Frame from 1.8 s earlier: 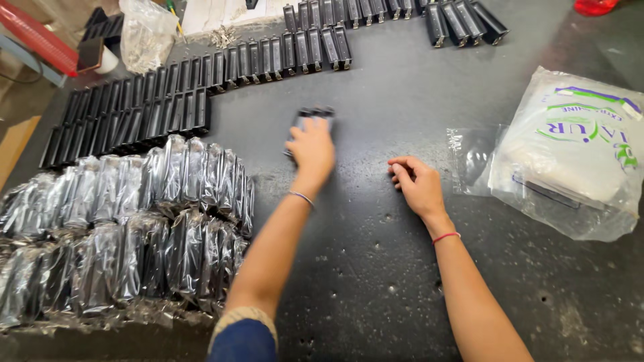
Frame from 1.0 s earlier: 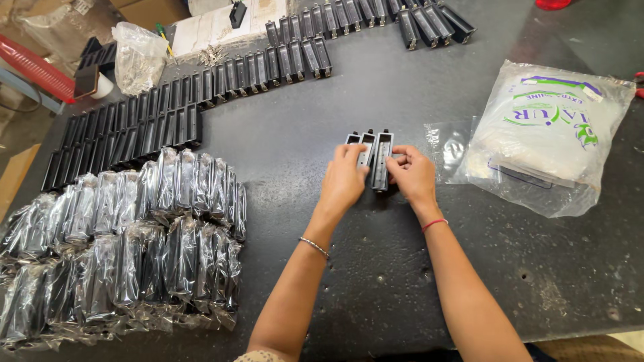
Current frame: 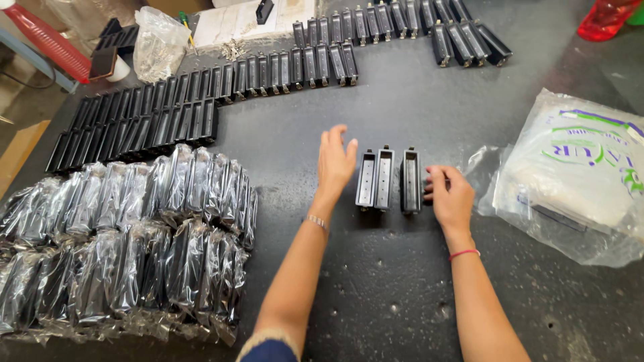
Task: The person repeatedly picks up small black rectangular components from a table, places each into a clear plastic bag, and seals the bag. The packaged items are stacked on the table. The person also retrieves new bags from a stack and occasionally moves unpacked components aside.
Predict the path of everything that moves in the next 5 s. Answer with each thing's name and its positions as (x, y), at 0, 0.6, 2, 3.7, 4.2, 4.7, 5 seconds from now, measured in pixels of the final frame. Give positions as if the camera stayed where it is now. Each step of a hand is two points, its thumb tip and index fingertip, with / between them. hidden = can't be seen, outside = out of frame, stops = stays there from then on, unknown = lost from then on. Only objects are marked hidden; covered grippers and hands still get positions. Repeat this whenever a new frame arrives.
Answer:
bunch of three black plastic casings: (336, 63) (335, 44) (315, 179) stops
small clear plastic bag: (477, 179) (477, 179) (477, 179) (477, 179) (457, 172) (457, 161) (407, 182)
left hand: (358, 136)/(345, 119) (362, 61)/(357, 37) (328, 236)/(334, 214) unknown
right hand: (432, 169)/(427, 170) (415, 139)/(413, 144) (416, 182)/(411, 186) (410, 208)/(423, 203) (411, 201)/(426, 198) (396, 174)/(394, 176) (345, 188)/(339, 183)

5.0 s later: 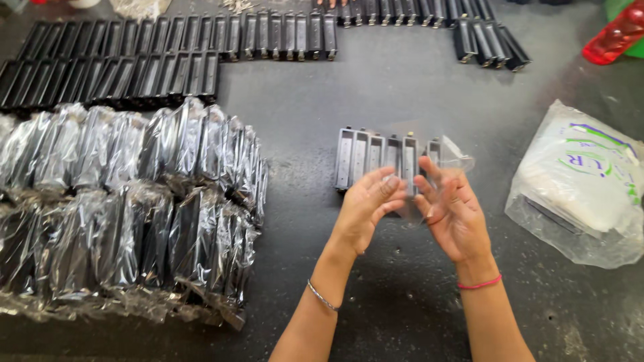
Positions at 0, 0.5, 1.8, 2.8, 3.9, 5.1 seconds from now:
small clear plastic bag: (431, 179) (410, 224) (389, 251) (318, 262) (451, 204) (317, 184)
left hand: (391, 182)/(392, 171) (372, 188)/(372, 182) (389, 193)/(392, 196) (361, 185)/(349, 209) (369, 183)/(373, 184) (348, 198)/(353, 165)
right hand: (453, 184)/(444, 178) (479, 173)/(482, 157) (424, 204)/(421, 206) (399, 248)/(378, 254) (416, 216)/(458, 161) (347, 237)/(345, 191)

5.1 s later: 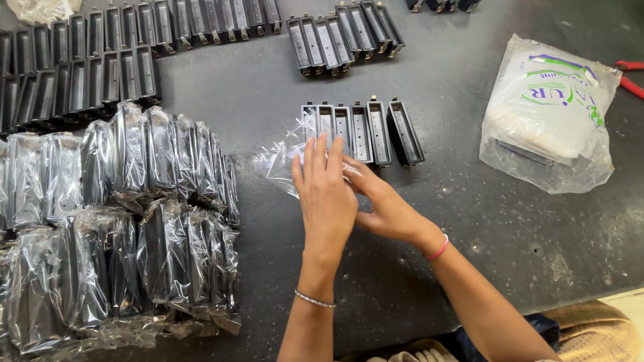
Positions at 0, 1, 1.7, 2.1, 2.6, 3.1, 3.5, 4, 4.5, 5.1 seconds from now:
black rectangular plastic casing: (378, 133) (382, 135) (398, 197) (404, 218) (428, 209) (446, 233) (437, 241) (422, 264) (421, 276) (421, 224)
small clear plastic bag: (302, 164) (267, 191) (265, 196) (278, 186) (404, 199) (430, 227) (465, 250) (447, 261) (433, 277) (418, 216)
left hand: (338, 170)/(336, 135) (283, 165)/(279, 146) (300, 173)/(304, 171) (340, 177)/(341, 166) (447, 237)/(447, 233) (501, 280)/(504, 269) (435, 220)/(464, 210) (432, 243)/(432, 245) (449, 250)/(436, 242) (413, 196)/(413, 200)
right hand: (344, 211)/(333, 164) (369, 186)/(376, 170) (385, 237)/(397, 232) (429, 245)/(426, 246) (436, 245)/(432, 233) (457, 287)/(454, 269) (491, 291)/(471, 267) (502, 251)/(510, 239) (493, 256)/(498, 245) (445, 223)/(439, 196)

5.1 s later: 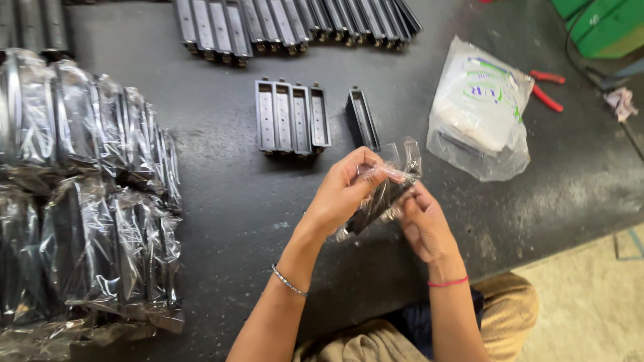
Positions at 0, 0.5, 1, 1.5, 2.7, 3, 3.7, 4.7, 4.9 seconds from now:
black rectangular plastic casing: (378, 204) (375, 177) (355, 201) (361, 199) (361, 170) (366, 175) (391, 156) (406, 158) (409, 156)
small clear plastic bag: (384, 191) (370, 162) (354, 192) (361, 191) (362, 167) (368, 170) (399, 148) (414, 156) (416, 154)
left hand: (385, 170)/(383, 174) (347, 181)/(316, 133) (350, 163)/(341, 162) (361, 170)/(369, 157) (366, 144)/(351, 129) (381, 138)/(374, 125) (405, 152)/(394, 129) (424, 166)/(425, 135) (422, 162)/(423, 136)
right hand: (407, 198)/(400, 175) (394, 177)/(388, 167) (369, 199)/(365, 180) (377, 194)/(372, 175) (376, 159)/(363, 151) (386, 151)/(387, 142) (411, 146)/(407, 125) (417, 144)/(411, 137) (417, 142)/(412, 138)

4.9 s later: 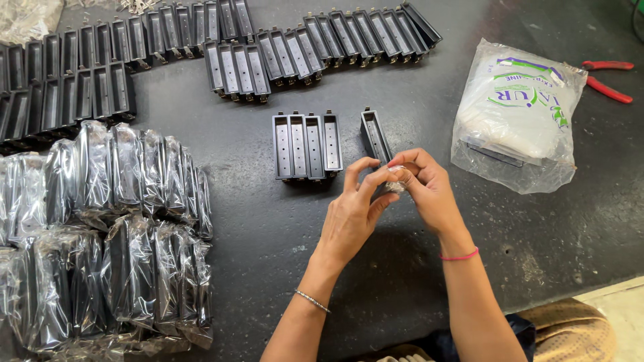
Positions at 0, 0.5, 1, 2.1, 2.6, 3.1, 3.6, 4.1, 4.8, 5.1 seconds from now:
black rectangular plastic casing: (384, 187) (372, 190) (392, 185) (136, 268) hidden hidden hidden hidden hidden hidden
small clear plastic bag: (392, 184) (379, 186) (397, 184) (136, 268) hidden hidden hidden hidden hidden hidden
left hand: (395, 195)/(388, 169) (386, 193)/(375, 173) (404, 191)/(392, 170) (160, 232)/(125, 234) (302, 218)/(284, 195) (309, 196)/(305, 185) (289, 196)/(289, 191) (301, 203)/(303, 199) (306, 206)/(308, 203) (310, 206)/(311, 202)
right hand: (397, 170)/(394, 165) (393, 182)/(385, 169) (409, 170)/(404, 164) (432, 169)/(426, 161) (448, 162)/(442, 155) (487, 173)/(485, 164) (458, 140)/(473, 137) (481, 136)/(488, 130) (491, 137)/(502, 141) (475, 158)/(491, 164)

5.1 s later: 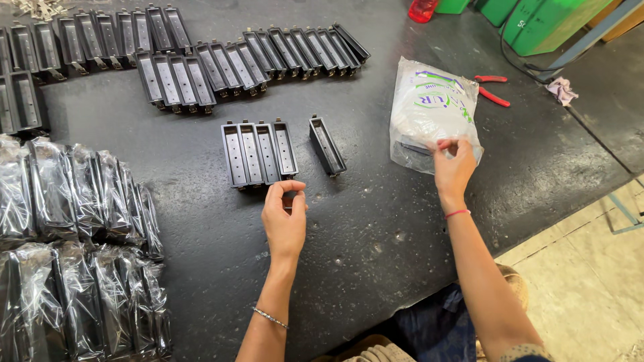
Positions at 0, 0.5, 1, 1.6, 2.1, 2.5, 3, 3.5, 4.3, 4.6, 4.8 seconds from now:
small clear plastic bag: (443, 147) (397, 165) (348, 192) (278, 208) (312, 182) (300, 172) (298, 175) (346, 222) (338, 214) (348, 229) (344, 223)
spare clear plastic bag: hidden hidden (405, 151) (409, 155) (440, 126) hidden hidden hidden hidden hidden hidden
left hand: (301, 191)/(301, 188) (368, 215)/(363, 195) (324, 195)/(323, 186) (270, 180)/(261, 178) (279, 180)/(265, 168) (272, 186)/(255, 173) (264, 176)/(242, 151) (330, 189)/(305, 163) (310, 170)/(312, 172) (321, 169)/(320, 175) (319, 170)/(319, 171)
right hand: (430, 141)/(442, 144) (392, 187)/(393, 183) (405, 177)/(401, 175) (407, 172)/(425, 154) (422, 90)/(435, 92) (407, 100)/(437, 84) (337, 163)/(332, 148) (341, 201)/(337, 199) (326, 171)/(328, 171) (333, 164)/(336, 173) (336, 171)/(335, 168)

